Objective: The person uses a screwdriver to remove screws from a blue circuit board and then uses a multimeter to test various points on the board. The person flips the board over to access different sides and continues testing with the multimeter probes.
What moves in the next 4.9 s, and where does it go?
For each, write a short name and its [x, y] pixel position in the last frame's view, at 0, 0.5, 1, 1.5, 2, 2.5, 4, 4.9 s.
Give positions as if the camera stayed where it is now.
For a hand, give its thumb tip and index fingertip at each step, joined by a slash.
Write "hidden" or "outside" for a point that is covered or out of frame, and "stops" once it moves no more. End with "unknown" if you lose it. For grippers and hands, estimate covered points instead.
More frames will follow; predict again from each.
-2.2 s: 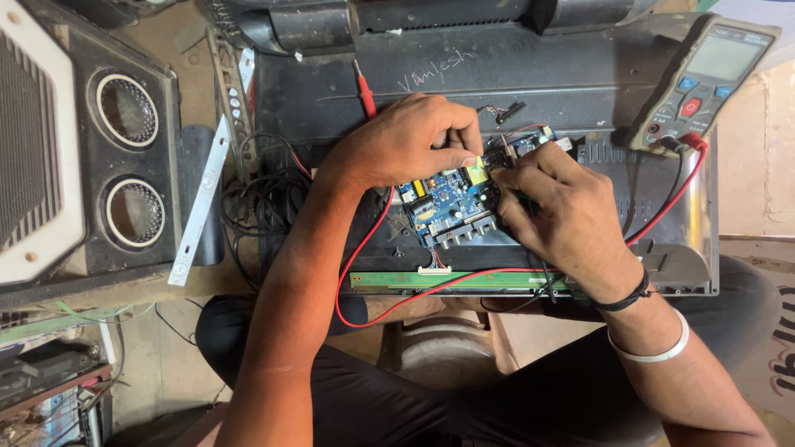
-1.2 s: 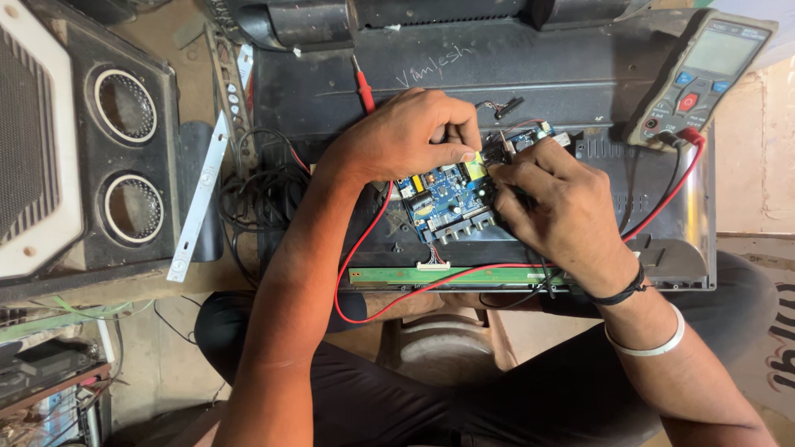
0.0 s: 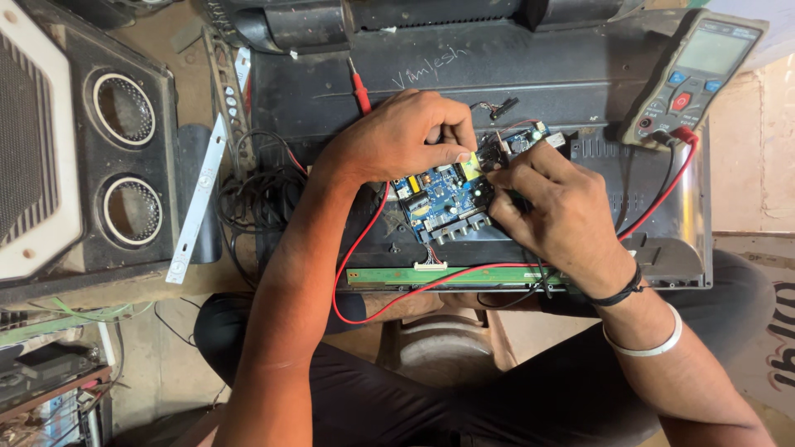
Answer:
green-handled screwdriver: [519, 199] [514, 197] [517, 199] [515, 198] [516, 200] [515, 199] [531, 162] [533, 197]
left hand: [465, 158]/[462, 149] [467, 160]/[461, 149] [469, 160]/[463, 149] [469, 159]/[463, 146] [470, 160]/[462, 149] [467, 161]/[459, 151] [471, 137]/[461, 129] [461, 162]/[453, 152]
right hand: [492, 197]/[496, 180] [491, 193]/[487, 172] [490, 194]/[484, 169] [488, 199]/[493, 178] [488, 199]/[492, 179] [491, 198]/[493, 178] [516, 162]/[530, 153] [511, 192]/[510, 174]

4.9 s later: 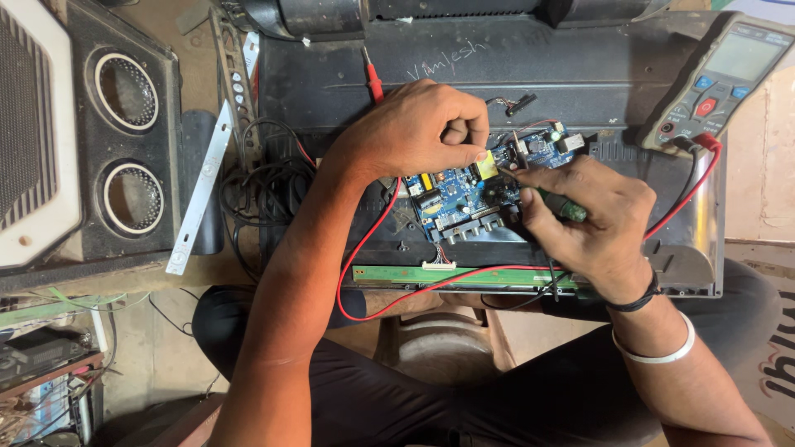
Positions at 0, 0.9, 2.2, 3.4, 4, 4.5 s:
green-handled screwdriver: [549, 199] [539, 207] [539, 203] [541, 211] [539, 213] [533, 206]
right hand: [525, 193]/[526, 174] [528, 209]/[520, 193] [525, 200]/[518, 189] [526, 208]/[522, 195] [526, 209]/[516, 196] [512, 202]/[515, 193]

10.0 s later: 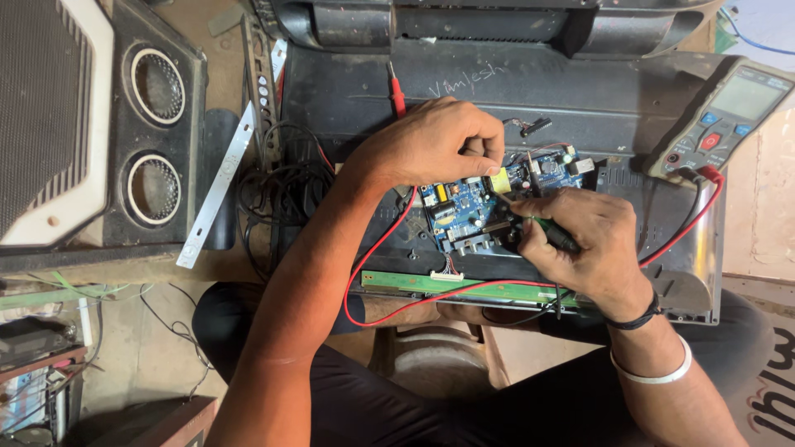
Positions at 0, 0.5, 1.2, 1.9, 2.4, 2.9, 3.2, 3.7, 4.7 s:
green-handled screwdriver: [544, 225] [560, 202] [576, 189] [570, 197] [574, 208] [587, 209] [554, 214] [545, 227] [550, 219]
left hand: [492, 170]/[485, 164] [504, 180]/[483, 166] [502, 176]/[484, 162] [508, 185]/[484, 163] [521, 180]/[481, 161] [515, 190]/[479, 162] [499, 191]/[485, 161] [483, 194]/[480, 165] [485, 192]/[479, 168]
right hand: [528, 222]/[524, 208] [553, 203]/[549, 190] [572, 187]/[567, 170] [567, 199]/[559, 180] [569, 209]/[557, 191] [578, 207]/[568, 195] [547, 216]/[532, 197] [529, 225]/[525, 204] [534, 217]/[531, 199]

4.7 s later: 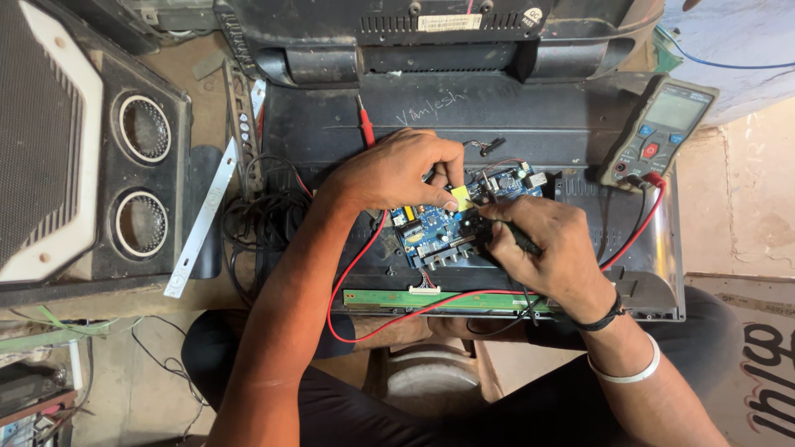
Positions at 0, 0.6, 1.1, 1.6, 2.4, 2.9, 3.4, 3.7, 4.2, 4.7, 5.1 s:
green-handled screwdriver: [512, 231] [510, 240] [529, 227] [512, 222] [510, 222] [510, 221] [515, 217] [515, 219] [513, 218] [517, 218] [524, 219]
left hand: [453, 210]/[445, 188] [454, 212]/[448, 188] [472, 216]/[456, 185] [456, 183]/[459, 179] [452, 192]/[457, 186] stops
right hand: [497, 230]/[493, 214] [500, 237]/[491, 221] [517, 224]/[508, 209] [490, 227]/[491, 208] stops

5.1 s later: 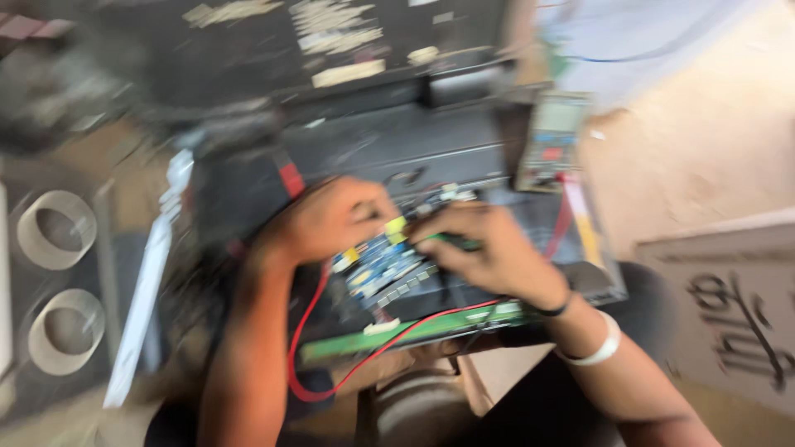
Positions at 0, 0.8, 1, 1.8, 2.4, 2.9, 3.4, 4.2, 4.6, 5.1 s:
left hand: [383, 231]/[390, 221] [367, 227]/[363, 215] [375, 240]/[374, 224] [391, 226]/[385, 216] [390, 224]/[384, 216] [388, 226]/[383, 219] [385, 235]/[387, 219] [389, 241]/[390, 220] stops
right hand: [424, 249]/[417, 239] [436, 248]/[430, 233] [436, 253]/[428, 237] [437, 227]/[433, 216] [432, 240]/[428, 228] [427, 243]/[423, 235] [429, 238]/[421, 220] [428, 248]/[424, 236] stops

